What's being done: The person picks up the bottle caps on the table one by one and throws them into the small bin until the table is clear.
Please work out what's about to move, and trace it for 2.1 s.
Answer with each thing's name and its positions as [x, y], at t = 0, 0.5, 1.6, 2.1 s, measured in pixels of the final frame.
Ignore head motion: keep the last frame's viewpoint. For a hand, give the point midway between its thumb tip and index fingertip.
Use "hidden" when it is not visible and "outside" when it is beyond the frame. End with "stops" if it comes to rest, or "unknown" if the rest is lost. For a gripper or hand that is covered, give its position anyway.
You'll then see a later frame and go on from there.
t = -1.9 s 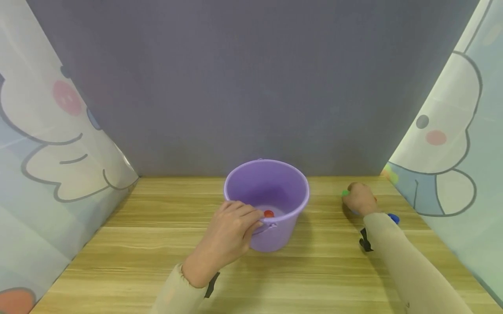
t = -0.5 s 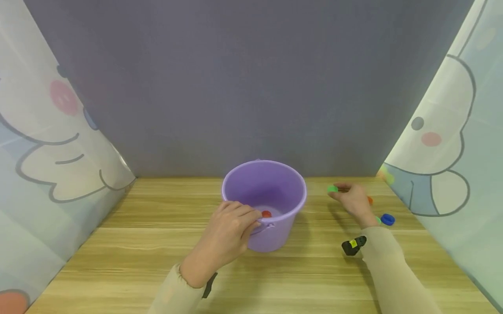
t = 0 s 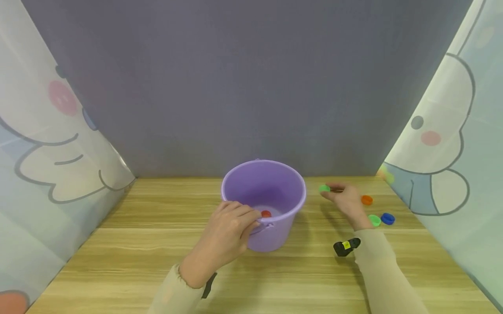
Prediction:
green bottle cap: [325, 188] [317, 187] [307, 185] [307, 178]
right hand: [327, 190] [319, 188] [306, 186] [308, 179]

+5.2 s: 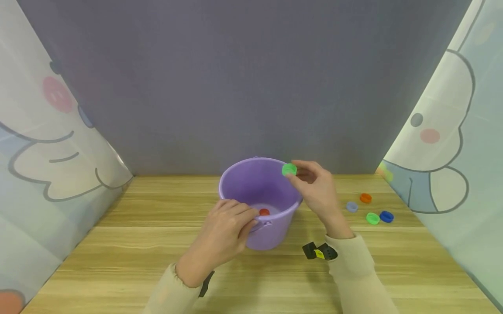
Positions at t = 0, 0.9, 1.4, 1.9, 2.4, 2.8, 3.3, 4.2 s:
right hand: [290, 171] [282, 173] [283, 171] [285, 172] [289, 170] [295, 169] [312, 171] [323, 182]

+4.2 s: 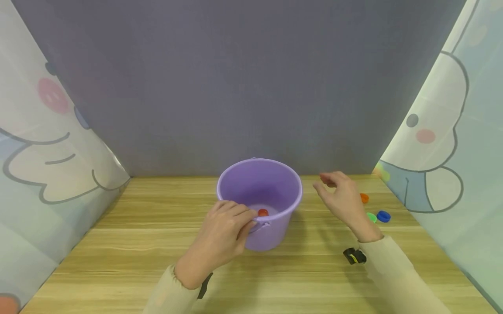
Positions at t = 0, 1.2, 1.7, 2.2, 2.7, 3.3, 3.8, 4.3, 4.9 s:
translucent pale blue bottle cap: [348, 207] [348, 207] [348, 207] [348, 207] [348, 206] [346, 203] [343, 196] [338, 194] [333, 191]
right hand: [320, 183] [339, 194] [346, 198] [351, 202] [354, 213] [353, 211] [348, 199] [342, 194] [338, 193]

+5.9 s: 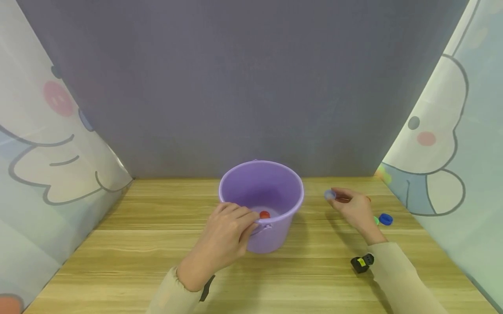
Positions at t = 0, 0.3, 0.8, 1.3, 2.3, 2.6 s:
translucent pale blue bottle cap: [330, 194] [328, 194] [322, 191] [318, 189] [312, 181] [311, 178]
right hand: [334, 196] [331, 194] [325, 191] [322, 189] [314, 181] [312, 178]

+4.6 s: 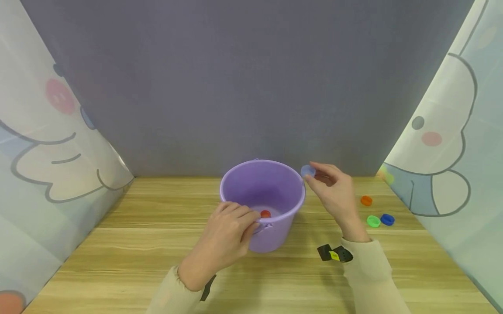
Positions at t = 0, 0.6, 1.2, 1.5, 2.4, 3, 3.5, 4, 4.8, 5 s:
translucent pale blue bottle cap: [308, 172] [305, 171] [302, 172] [299, 173] [291, 176] [286, 178] [281, 179] hidden hidden hidden
right hand: [310, 172] [308, 172] [304, 173] [301, 174] [292, 178] [287, 180] [282, 182] [284, 180] [288, 179] [288, 178]

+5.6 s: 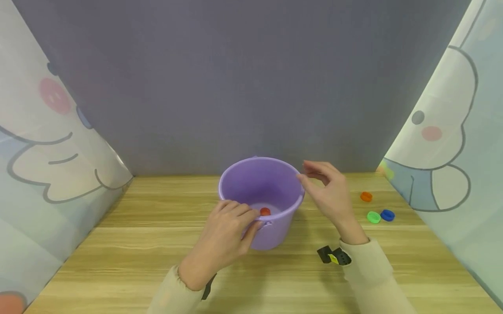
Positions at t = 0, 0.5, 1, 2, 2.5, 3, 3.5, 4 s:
right hand: [302, 172] [317, 174] [329, 180] [347, 198] [361, 204] [376, 208] [388, 210] [391, 213]

